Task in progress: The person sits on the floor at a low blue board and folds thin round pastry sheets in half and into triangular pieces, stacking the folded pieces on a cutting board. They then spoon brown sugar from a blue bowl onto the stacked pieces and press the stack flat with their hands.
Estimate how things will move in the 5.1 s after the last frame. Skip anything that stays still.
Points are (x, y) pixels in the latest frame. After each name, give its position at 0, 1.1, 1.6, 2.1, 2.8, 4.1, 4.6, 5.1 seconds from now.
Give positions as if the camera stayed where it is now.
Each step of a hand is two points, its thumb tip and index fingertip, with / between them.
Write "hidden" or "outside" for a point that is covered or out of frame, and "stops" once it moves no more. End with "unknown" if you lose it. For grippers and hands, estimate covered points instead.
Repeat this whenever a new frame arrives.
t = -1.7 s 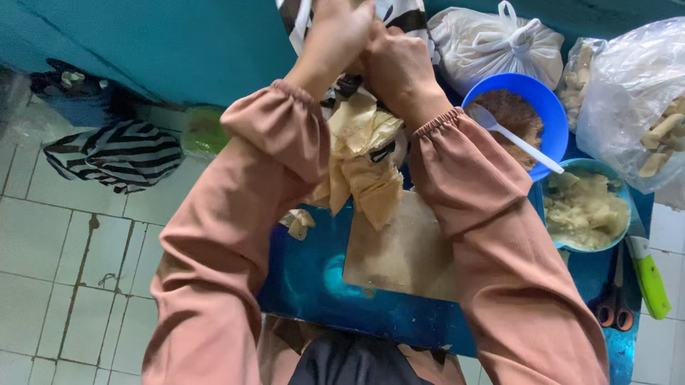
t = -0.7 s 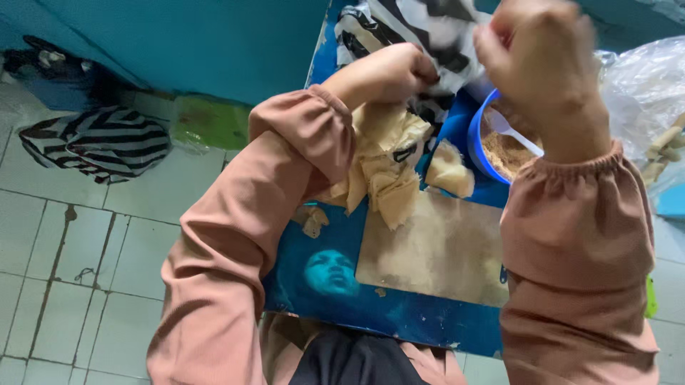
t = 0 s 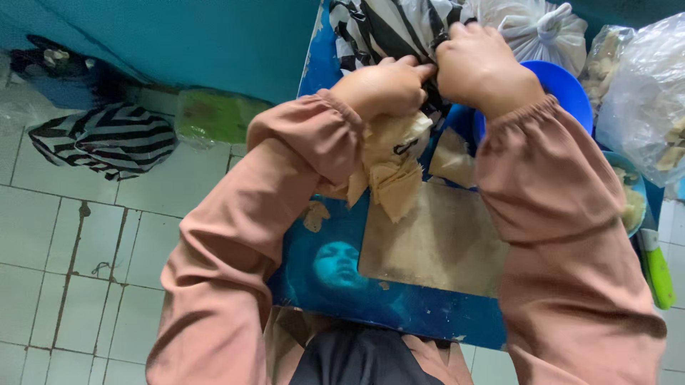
black and white striped plastic bag: (394, 34) (456, 93) stops
thick stack of folded pastry sheets: hidden (403, 171) (386, 195) (384, 215) (365, 220) stops
small bunch of pastry sheets: hidden hidden hidden (446, 208) (439, 216) (442, 251) (395, 238) (414, 249)
triangular pastry sheet: hidden hidden hidden hidden hidden hidden (479, 251) (448, 262)
left hand: (422, 98)/(436, 72) (387, 184)/(388, 141) (365, 193)/(392, 185) (383, 223)/(382, 189) (427, 229)/(446, 211) (440, 264)/(451, 234) (386, 232)/(400, 219) (426, 253)/(431, 244)
right hand: (447, 64)/(449, 57) (421, 177)/(426, 160) (398, 224)/(408, 201) (464, 199)/(455, 197) (447, 238)/(452, 227) (451, 257)/(447, 255) (495, 247)/(486, 237) (470, 262)/(462, 245)

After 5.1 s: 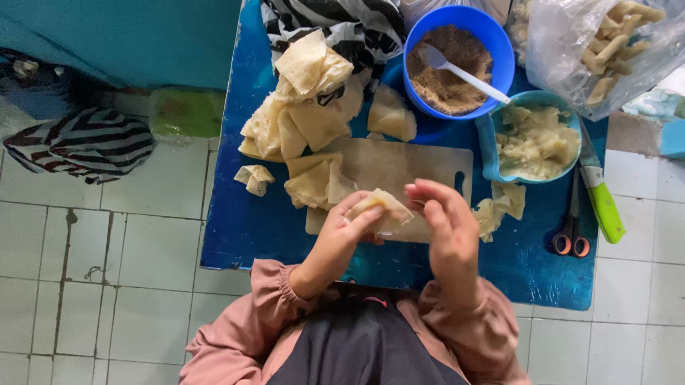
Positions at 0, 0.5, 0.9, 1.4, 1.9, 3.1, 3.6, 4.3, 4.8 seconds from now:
small bunch of pastry sheets: (369, 207) (371, 177) (363, 190) (375, 187) (349, 188) (358, 175) (393, 210) (395, 213) (389, 215)
triangular pastry sheet: (391, 210) (396, 175) (395, 166) stops
triangular pastry sheet: hidden hidden hidden hidden (415, 184) (387, 187) (395, 178) stops
left hand: (380, 209)/(386, 201) (382, 179)/(374, 168) (354, 176)/(371, 155) (369, 190)/(381, 156) (340, 182)/(355, 157) (354, 175)/(369, 168) (378, 206)/(377, 196) (386, 207)/(382, 196) (386, 192)/(379, 187)
right hand: (418, 211)/(409, 195) (415, 168)/(418, 167) (407, 175)/(412, 171) (392, 197)/(389, 195) (437, 187)/(432, 184) (400, 190)/(402, 184) (409, 201)/(409, 196) (405, 202)/(404, 192) (401, 191)/(405, 185)

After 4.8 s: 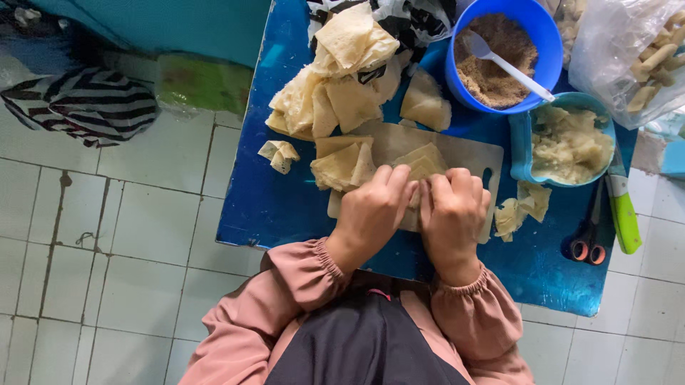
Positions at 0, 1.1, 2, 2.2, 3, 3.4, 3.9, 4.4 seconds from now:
small bunch of pastry sheets: (413, 209) (412, 218) (505, 213) (506, 214) (506, 214) hidden hidden hidden
folded pastry sheet: hidden hidden hidden hidden (378, 181) (396, 189) (432, 231) (430, 228)
left hand: (410, 185)/(403, 179) (400, 214)/(400, 204) (324, 170)/(319, 160) (327, 168)/(320, 155) (370, 184)/(372, 177) (381, 196)/(386, 190) (409, 238)/(404, 226) (413, 239)/(410, 228)
right hand: (423, 186)/(429, 180) (430, 204)/(420, 189) (485, 200)/(492, 191) (376, 191)/(367, 176) (421, 187)/(417, 179) (493, 222)/(493, 210) (428, 231)/(434, 219) (425, 238)/(431, 223)

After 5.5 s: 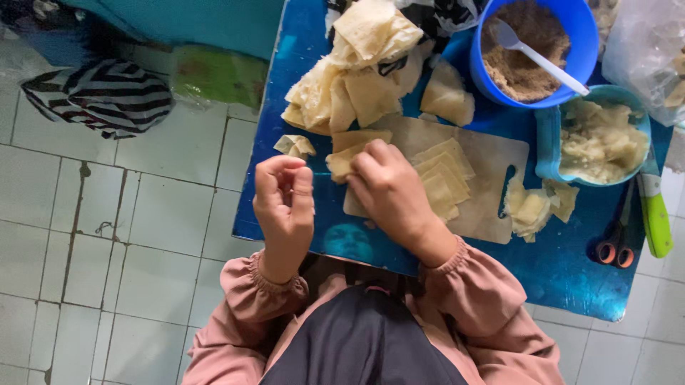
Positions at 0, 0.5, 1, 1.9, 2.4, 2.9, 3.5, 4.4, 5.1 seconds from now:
small bunch of pastry sheets: hidden (366, 173) (351, 195) (412, 208) (404, 209) (420, 202) (366, 210) (403, 234) (430, 231)
triangular pastry sheet: hidden hidden (449, 171) (430, 206) (424, 207) (421, 207) (419, 207) hidden hidden
left hand: (310, 169)/(303, 164) (360, 172)/(363, 164) (340, 175)/(357, 172) (415, 215)/(406, 197) (410, 218)/(396, 198) (391, 204)/(415, 173) (370, 194)/(389, 183) (402, 223)/(409, 202) (404, 229)/(396, 190)
right hand: (352, 177)/(359, 168) (380, 173)/(374, 174) (449, 190)/(447, 177) (442, 210)/(447, 205) (434, 212)/(438, 205) (411, 223)/(424, 213) (467, 214)/(466, 207) (495, 221)/(506, 219) (437, 235)/(442, 226)

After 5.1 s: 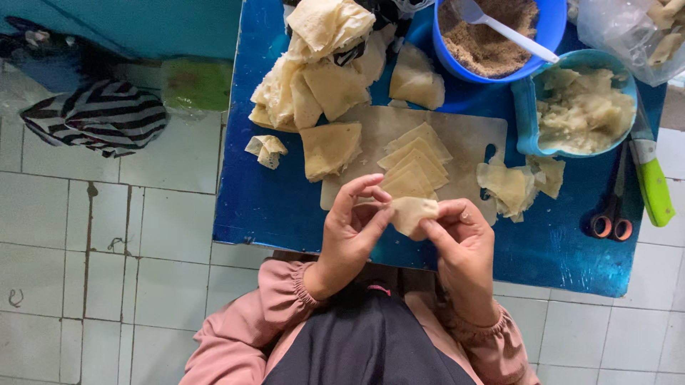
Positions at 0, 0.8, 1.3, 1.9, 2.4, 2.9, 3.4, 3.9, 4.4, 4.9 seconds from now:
thick stack of folded pastry sheets: (330, 150) (330, 150) (323, 140) (335, 136) (332, 144) stops
small bunch of pastry sheets: (411, 215) (506, 188) stops
small bunch of pastry sheets: hidden hidden hidden (349, 94) (365, 168) (390, 182) (372, 192) (378, 227) (374, 203) (356, 201)
triangular pastry sheet: hidden hidden hidden hidden hidden hidden (475, 184) (394, 232) (406, 211) (400, 204)
left hand: (390, 216)/(377, 178) (302, 150)/(303, 136) (322, 161)/(316, 147) (326, 155)/(324, 140) (347, 159)/(367, 146) (357, 175)/(379, 155) (366, 186)/(378, 177) (385, 220)/(393, 210) (390, 213)/(381, 194) (370, 199)/(369, 190)
right hand: (425, 219)/(430, 210) (400, 179)/(397, 168) (336, 136)/(338, 134) (373, 91)/(367, 92) (396, 156)/(390, 160) (443, 164)/(432, 164) (516, 186)/(501, 180) (414, 234)/(414, 216) (419, 212)/(423, 209) (414, 208)/(424, 201)

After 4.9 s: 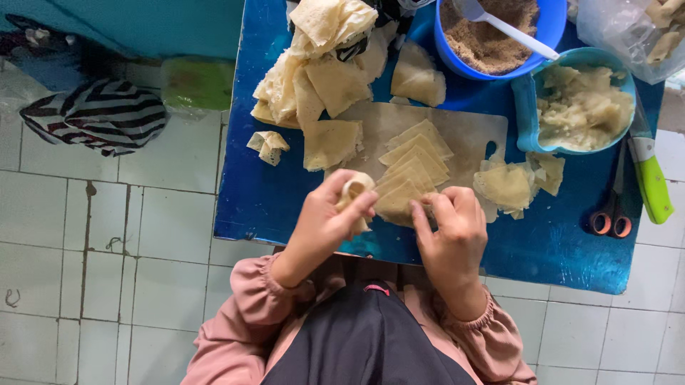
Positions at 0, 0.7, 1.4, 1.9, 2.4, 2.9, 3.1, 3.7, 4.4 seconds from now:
small bunch of pastry sheets: (356, 198) (359, 199) (399, 201) (314, 158) (298, 152) stops
triangular pastry sheet: (400, 201) (393, 213) (409, 212) (405, 225) stops
left hand: (371, 197)/(370, 188) (382, 210)/(373, 184) (398, 216)/(399, 184) (330, 164)/(313, 122) (339, 187)/(336, 165) (356, 196)/(352, 167) (358, 194)/(351, 161) (376, 226)/(391, 213) (377, 227)/(391, 211)
right hand: (415, 206)/(424, 199) (416, 227)/(419, 206) (411, 213)/(422, 211) (484, 203)/(489, 184) (520, 152)/(527, 147) (525, 158)/(538, 153) (525, 155)/(535, 150) (443, 217)/(399, 202) (435, 214)/(397, 198)

